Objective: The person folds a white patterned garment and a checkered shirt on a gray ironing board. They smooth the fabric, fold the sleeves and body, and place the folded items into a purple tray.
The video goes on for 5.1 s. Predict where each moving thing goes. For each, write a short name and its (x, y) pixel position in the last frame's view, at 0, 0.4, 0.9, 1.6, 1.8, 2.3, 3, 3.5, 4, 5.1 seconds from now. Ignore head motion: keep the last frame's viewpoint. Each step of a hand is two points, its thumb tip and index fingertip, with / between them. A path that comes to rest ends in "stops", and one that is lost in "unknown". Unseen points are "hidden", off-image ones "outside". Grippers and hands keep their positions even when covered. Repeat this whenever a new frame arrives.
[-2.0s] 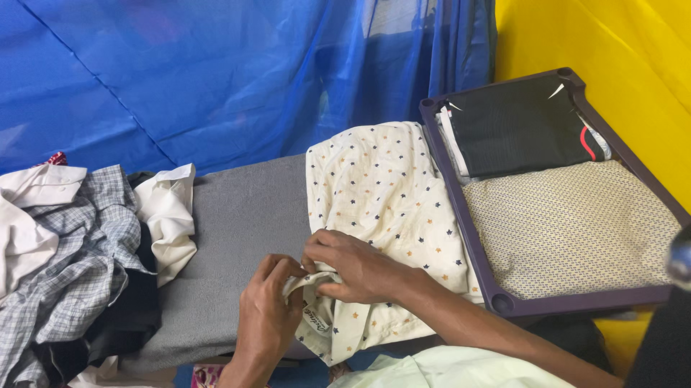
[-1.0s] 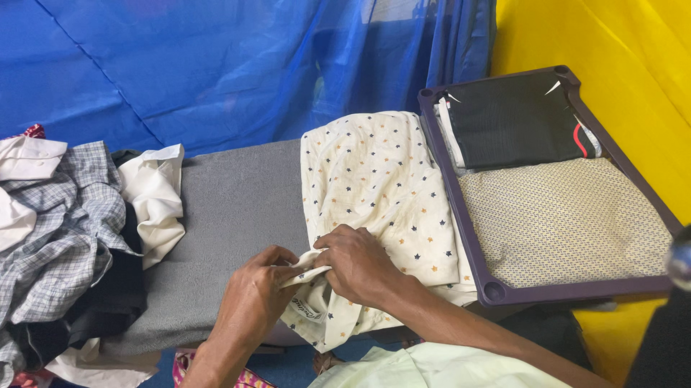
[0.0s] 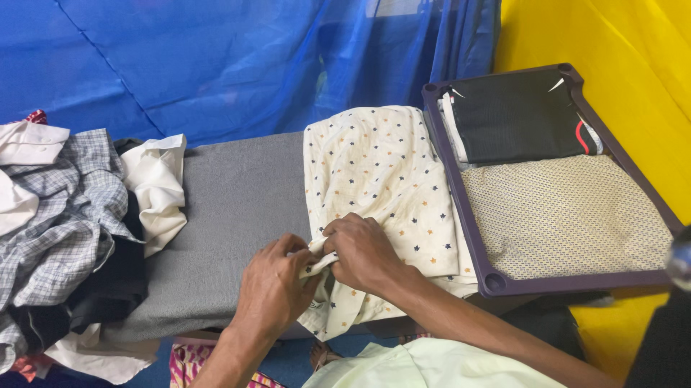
white star-patterned shirt: (380, 209) (380, 212) (380, 210) (375, 195) (368, 199) (373, 212) (375, 215) (369, 216) (350, 212) (335, 212)
left hand: (318, 276)/(314, 258) (316, 273)/(306, 255) (288, 283)/(280, 259) (285, 302)/(274, 286) (299, 300)/(266, 285) (283, 257)/(295, 255) (332, 258)/(321, 266) (338, 256)/(337, 260) (316, 248)/(318, 241) (260, 304)/(255, 257)
right hand: (346, 260)/(328, 254) (332, 269)/(323, 249) (323, 286)/(321, 267) (332, 255)/(341, 207) (352, 295)/(344, 235) (416, 284)/(402, 232) (399, 259)/(420, 230) (432, 264)/(422, 229) (400, 256)/(410, 230) (392, 254)/(418, 251)

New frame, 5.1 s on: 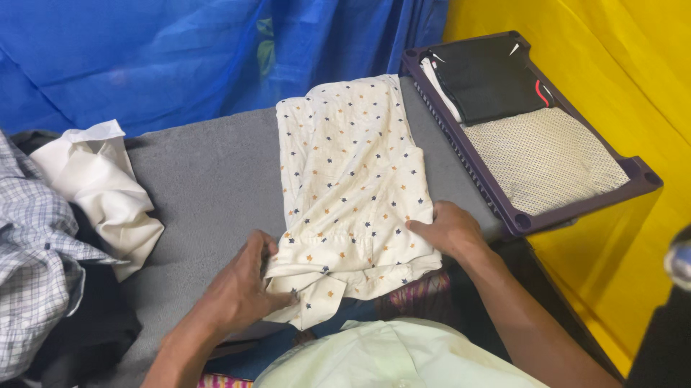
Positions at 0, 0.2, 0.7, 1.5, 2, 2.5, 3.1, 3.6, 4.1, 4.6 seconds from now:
white star-patterned shirt: (352, 192) (348, 190) (345, 191) (348, 196) (367, 202) (369, 213) (363, 194) (351, 177) stops
left hand: (301, 304)/(276, 254) (284, 290)/(270, 257) (293, 302)/(286, 269) (313, 316)/(315, 305) (325, 327)/(301, 302) (346, 333)/(324, 325) (286, 183)/(280, 177) (282, 127)/(269, 139) (259, 87)/(264, 85) (251, 101)/(240, 93)
right hand: (409, 226)/(426, 220) (413, 217)/(426, 206) (426, 212)/(448, 199) (419, 230)/(445, 220) (449, 229)/(465, 211) (442, 242)/(462, 193) (334, 276)/(353, 250) (302, 228)/(322, 184) (301, 249)/(305, 189) (293, 247)/(305, 189)

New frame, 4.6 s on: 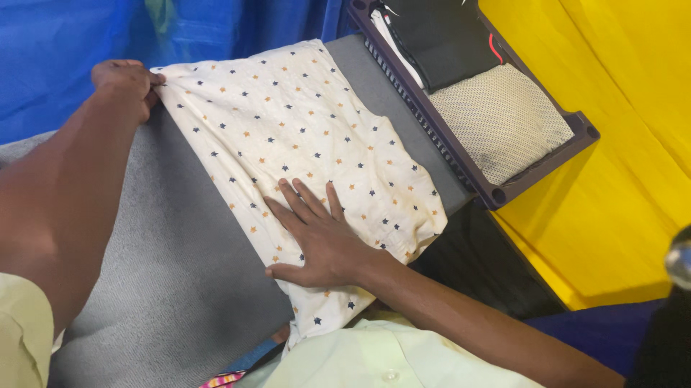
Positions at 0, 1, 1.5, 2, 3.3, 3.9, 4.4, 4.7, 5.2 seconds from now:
white star-patterned shirt: (311, 164) (306, 200) (330, 217) (343, 230) (373, 249) (360, 241) (362, 245) (371, 249) (362, 231)
left hand: (164, 76)/(144, 65) (262, 265)/(227, 257) (254, 296)/(244, 285) (313, 322)/(283, 296) outside (312, 357)/(278, 360) (319, 370)/(317, 353) (313, 365)/(318, 355) outside/(263, 351)
right hand: (269, 275)/(270, 199) (321, 254)/(316, 206) (348, 263)/(343, 218) (360, 264)/(352, 222) (381, 324)/(342, 312) (394, 326)/(378, 322) (393, 366)/(369, 320) outside/(347, 363) (362, 323)/(321, 310)

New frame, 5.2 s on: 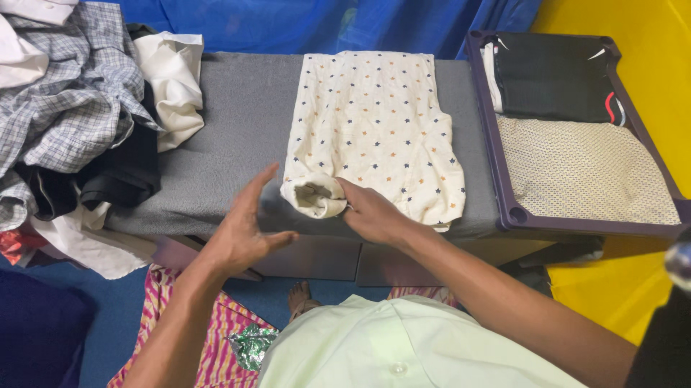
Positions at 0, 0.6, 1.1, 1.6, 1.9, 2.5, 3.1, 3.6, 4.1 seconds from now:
white star-patterned shirt: (374, 140) (381, 130) (371, 128) (367, 119) (367, 118) (367, 116) (370, 125) (367, 125) (354, 116)
left hand: (288, 234)/(274, 171) (321, 143)/(308, 149) (305, 139)/(295, 152) (307, 122)/(290, 127) (318, 118)/(294, 88) (350, 149)/(337, 113) (318, 143)/(300, 155) (307, 143)/(307, 144) (284, 168)/(292, 106)
right hand: (345, 211)/(323, 187) (348, 166)/(356, 165) (401, 183)/(404, 171) (401, 141)/(417, 146) (401, 141)/(417, 149) (408, 135)/(422, 145) (415, 160)/(468, 140) (419, 163)/(419, 160) (425, 157)/(448, 160)

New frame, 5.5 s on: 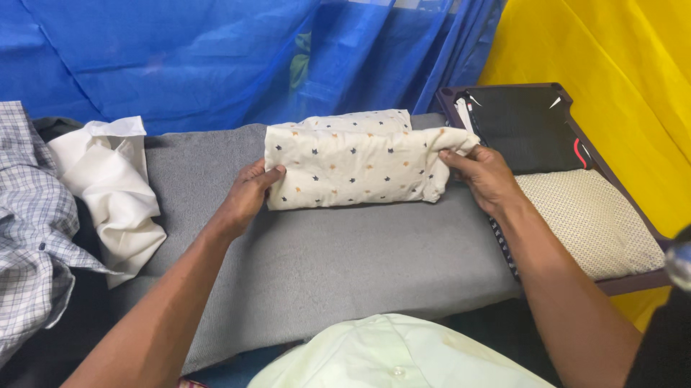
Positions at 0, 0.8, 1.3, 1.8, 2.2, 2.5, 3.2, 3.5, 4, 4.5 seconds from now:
white star-patterned shirt: (358, 162) (345, 155) (346, 152) (346, 147) (346, 178) (343, 203) (343, 209) (343, 202) (342, 201) (341, 184)
left hand: (281, 167)/(294, 165) (273, 148)/(263, 158) (278, 144)/(259, 146) (282, 123)/(283, 137) (261, 160)/(275, 165) (271, 219)/(271, 223) (256, 245)/(238, 209) (249, 272)/(268, 233) (257, 271)/(274, 239) (259, 185)/(263, 197)
right hand: (444, 155)/(440, 147) (411, 131)/(421, 141) (404, 132)/(424, 138) (397, 132)/(400, 136) (415, 170)/(407, 166) (411, 213)/(413, 213) (446, 211)/(435, 190) (443, 237)/(430, 209) (434, 231)/(431, 217) (422, 188)/(418, 182)

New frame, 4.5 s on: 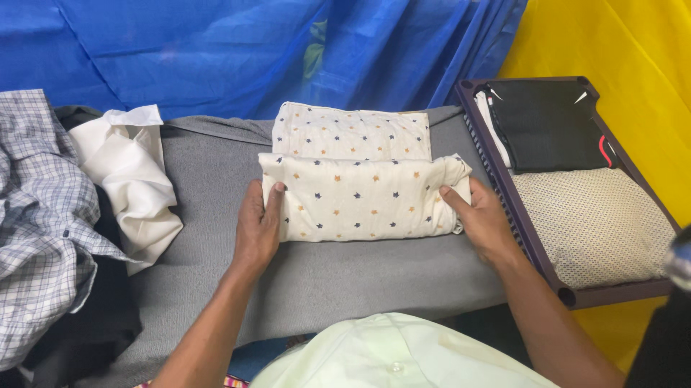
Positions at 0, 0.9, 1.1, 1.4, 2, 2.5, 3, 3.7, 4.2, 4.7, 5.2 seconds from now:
white star-patterned shirt: (361, 183) (356, 178) (354, 176) (353, 176) (364, 229) (358, 231) (355, 228) (353, 230) (358, 232) (352, 232) (385, 212)
left hand: (279, 183)/(282, 194) (285, 188)/(261, 176) (309, 237)/(302, 179) (286, 231)/(297, 180) (274, 191)/(273, 200) (286, 200)/(268, 160) (353, 224)/(337, 182) (308, 230)/(267, 199) (294, 210)/(270, 222) (268, 212)/(271, 220) (291, 207)/(297, 214)
right hand: (443, 189)/(437, 182) (432, 181)/(446, 167) (419, 235)/(422, 182) (427, 231)/(415, 189) (443, 197)/(450, 186) (426, 203)/(447, 164) (365, 225)/(375, 185) (395, 234)/(427, 195) (417, 219)/(450, 209) (416, 214)/(438, 202) (455, 185)/(472, 162)

